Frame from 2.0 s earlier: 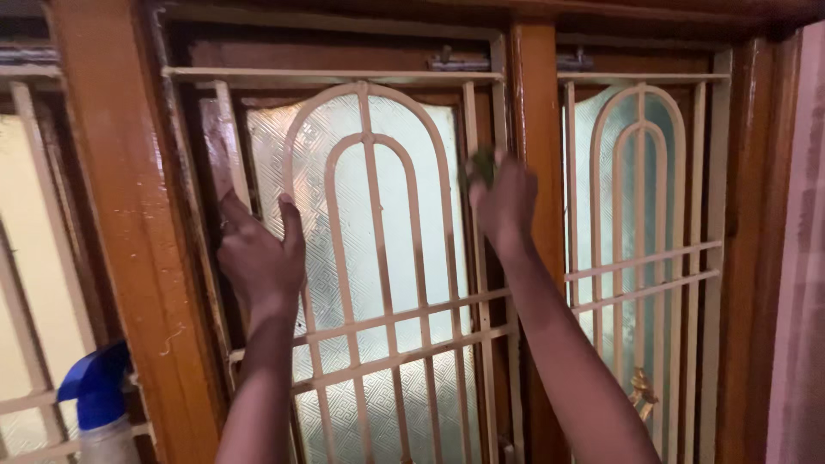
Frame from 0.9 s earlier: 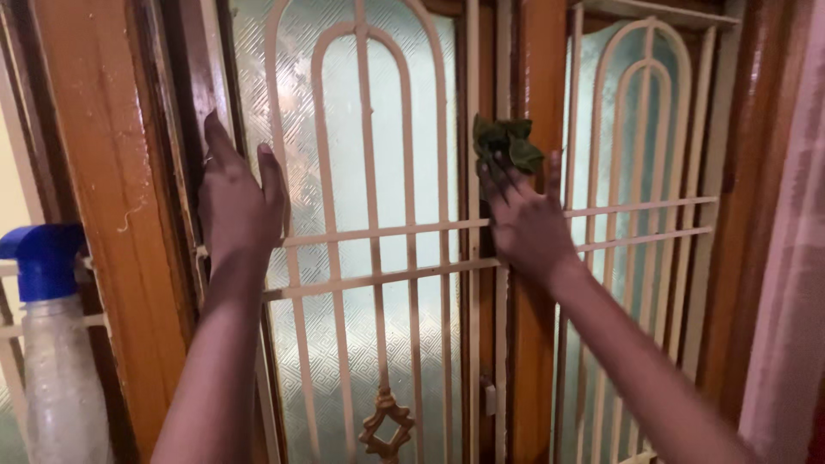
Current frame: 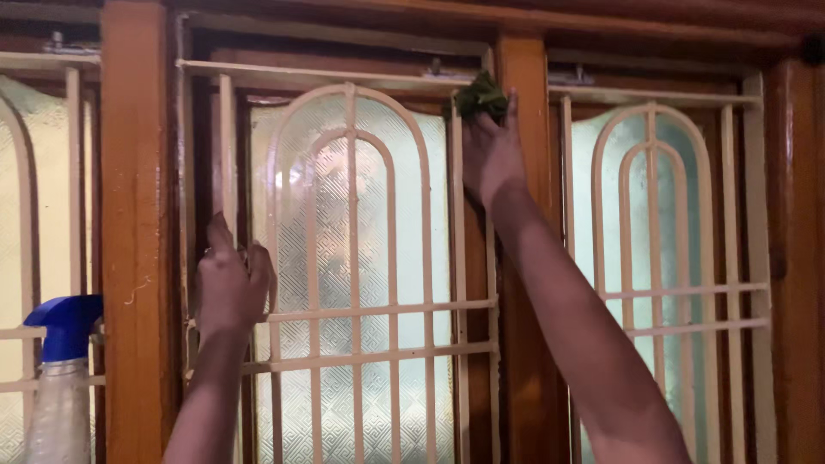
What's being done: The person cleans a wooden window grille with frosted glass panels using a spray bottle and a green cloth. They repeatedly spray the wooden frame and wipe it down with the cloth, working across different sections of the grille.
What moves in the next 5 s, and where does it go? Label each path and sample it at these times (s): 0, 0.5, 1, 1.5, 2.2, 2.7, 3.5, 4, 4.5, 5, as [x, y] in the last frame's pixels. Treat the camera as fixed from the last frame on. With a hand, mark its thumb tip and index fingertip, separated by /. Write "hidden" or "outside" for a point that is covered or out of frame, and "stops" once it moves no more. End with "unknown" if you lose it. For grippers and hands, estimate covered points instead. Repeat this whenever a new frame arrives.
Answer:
green cloth: [478, 99] [484, 281] [488, 137] [482, 222] [433, 105] [431, 103] [447, 122] [392, 125] [424, 178] [448, 218]
left hand: [255, 244]/[224, 216] [255, 248]/[228, 231] [254, 250]/[227, 235] [256, 256]/[228, 234] [259, 260]/[222, 223] [259, 260]/[221, 228] [264, 267]/[224, 228] [257, 270]/[214, 223] [258, 264]/[216, 227] [255, 262]/[224, 229]
right hand: [507, 166]/[471, 136] [475, 315]/[485, 315] [471, 199]/[471, 153] [479, 268]/[473, 243] [454, 140]/[450, 90] [415, 153]/[429, 140] [420, 149]/[423, 110] [379, 114]/[417, 107] [415, 153]/[440, 168] [446, 195]/[461, 191]

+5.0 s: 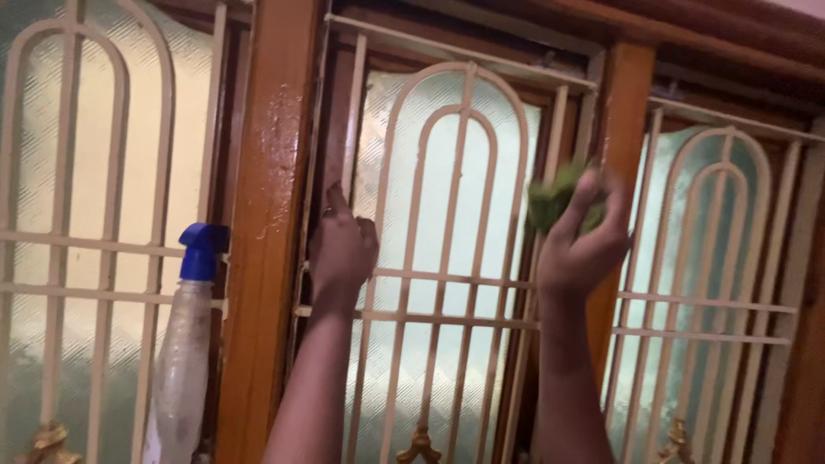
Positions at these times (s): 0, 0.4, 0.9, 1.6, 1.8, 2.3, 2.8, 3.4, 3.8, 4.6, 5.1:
green cloth: [559, 201] [450, 109] [469, 199] [541, 102] [460, 55] [441, 57] [368, 199] [502, 153] [406, 118] [384, 231] [503, 231]
left hand: [358, 216]/[331, 181] [354, 220]/[330, 186] [354, 221]/[329, 183] [362, 225]/[332, 190] [361, 219]/[334, 188] [359, 223]/[334, 190] [379, 213]/[332, 184] stops
right hand: [569, 180]/[573, 178] [454, 90]/[479, 88] [470, 199]/[492, 185] [509, 105]/[574, 90] [421, 65]/[477, 45] [406, 75]/[431, 74] [375, 225]/[368, 204] [485, 193]/[523, 143] [399, 137]/[418, 114] [376, 253]/[392, 254] [497, 259]/[506, 250]

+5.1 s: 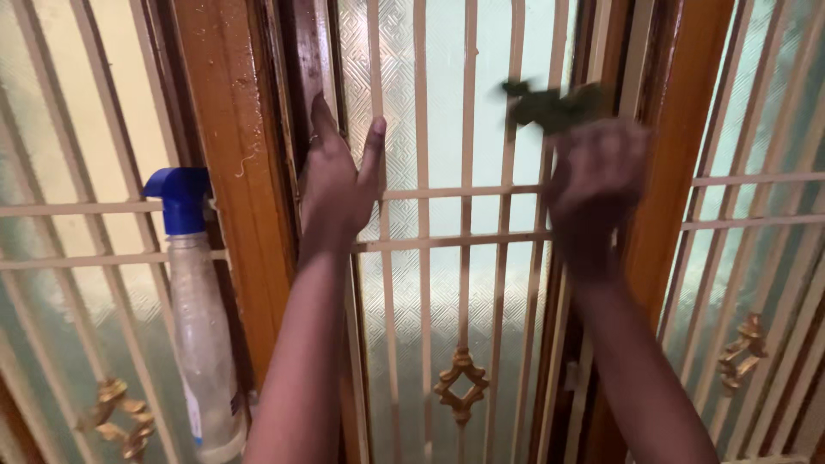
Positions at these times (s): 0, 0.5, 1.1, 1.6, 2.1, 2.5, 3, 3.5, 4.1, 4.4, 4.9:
green cloth: [552, 108] [604, 184] [590, 194] [558, 210] [544, 234] [530, 243] outside [468, 155] [457, 177] [457, 174] [459, 181]
left hand: [382, 112]/[308, 84] [385, 131]/[317, 97] [401, 272]/[386, 224] [403, 312]/[393, 262] [393, 319]/[397, 272] [395, 316]/[396, 275] [401, 316]/[397, 277] [402, 379]/[384, 345] [200, 208]/[154, 200] [193, 168]/[160, 174] [107, 131]/[122, 148]
right hand: [545, 147]/[556, 134] [553, 212]/[586, 186] [554, 216]/[574, 193] [535, 228]/[563, 194] [512, 254]/[532, 225] [468, 229]/[517, 187] [442, 17]/outside [448, 175]/[471, 155] [438, 185]/[467, 172] stops

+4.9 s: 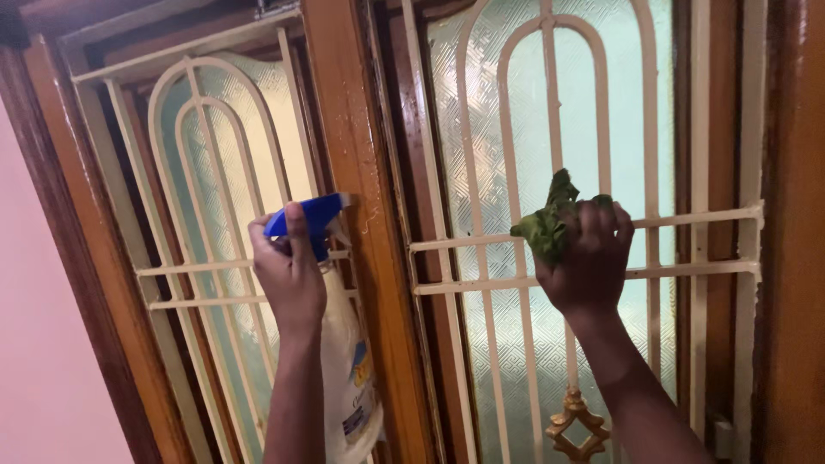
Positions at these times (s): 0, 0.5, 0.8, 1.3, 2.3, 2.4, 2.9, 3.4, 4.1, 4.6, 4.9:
green cloth: [553, 222] [555, 221] [556, 218] [622, 248] outside outside outside outside outside [632, 305] [595, 265]
clear spray bottle with blue nozzle: [338, 338] [440, 403] [442, 419] [437, 425] outside outside outside outside outside [417, 462] [403, 434]
left hand: [288, 213]/[293, 220] [434, 321]/[420, 294] [467, 339]/[445, 313] [465, 346]/[448, 306] outside outside outside outside outside [437, 366]/[432, 353] [417, 339]/[422, 333]
right hand: [532, 232]/[563, 212] [531, 232]/[565, 208] [533, 233]/[567, 203] [622, 298]/[612, 268] outside outside outside outside outside [589, 311]/[638, 279] [547, 296]/[601, 256]

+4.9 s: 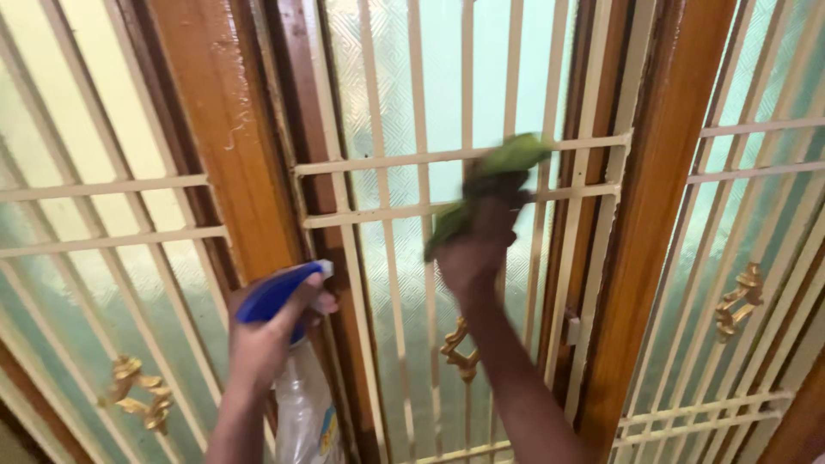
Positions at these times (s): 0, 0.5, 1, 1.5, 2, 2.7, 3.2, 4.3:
green cloth: [490, 191] [428, 185] [350, 196] [442, 169] [452, 191] [618, 314] [552, 380] outside
clear spray bottle with blue nozzle: [299, 380] [313, 369] [311, 371] [306, 380] [231, 425] [305, 463] outside outside
left hand: [311, 279]/[316, 271] [309, 283]/[315, 274] [304, 284]/[312, 280] [305, 293]/[314, 285] [269, 310]/[246, 271] [378, 380]/[348, 315] [326, 405]/[292, 384] outside
right hand: [444, 223]/[497, 182] [387, 190]/[434, 157] [366, 156]/[417, 123] [398, 171]/[463, 126] [402, 234]/[462, 174] [522, 304]/[548, 270] [557, 391]/[546, 368] [560, 451]/[555, 433]

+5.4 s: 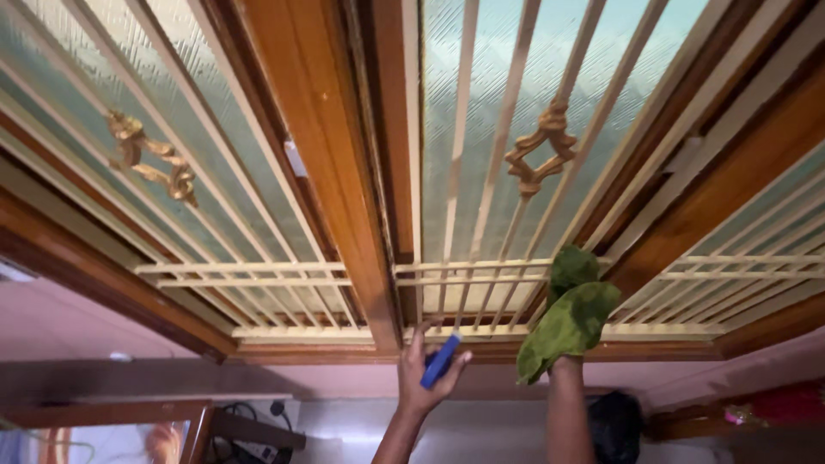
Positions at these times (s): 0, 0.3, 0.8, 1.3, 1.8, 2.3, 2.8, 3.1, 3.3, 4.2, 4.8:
green cloth: [567, 316] [580, 330] [567, 350] [534, 347] [590, 361] [569, 263] [609, 111] outside outside outside outside
clear spray bottle with blue nozzle: [436, 374] [385, 384] [413, 371] [408, 385] [437, 384] [353, 323] [399, 274] [343, 146] [327, 70] [284, 97] outside
left hand: [469, 355]/[439, 320] [402, 346]/[382, 324] [445, 353]/[410, 313] [437, 356]/[418, 325] [466, 350]/[448, 326] [381, 287]/[361, 256] [432, 213]/[423, 174] outside outside outside outside
right hand: [578, 304]/[574, 289] [593, 318]/[588, 302] [580, 334]/[577, 317] [528, 338]/[530, 326] [605, 346]/[595, 326] [613, 237]/[611, 192] [544, 137]/[563, 102] outside outside outside outside

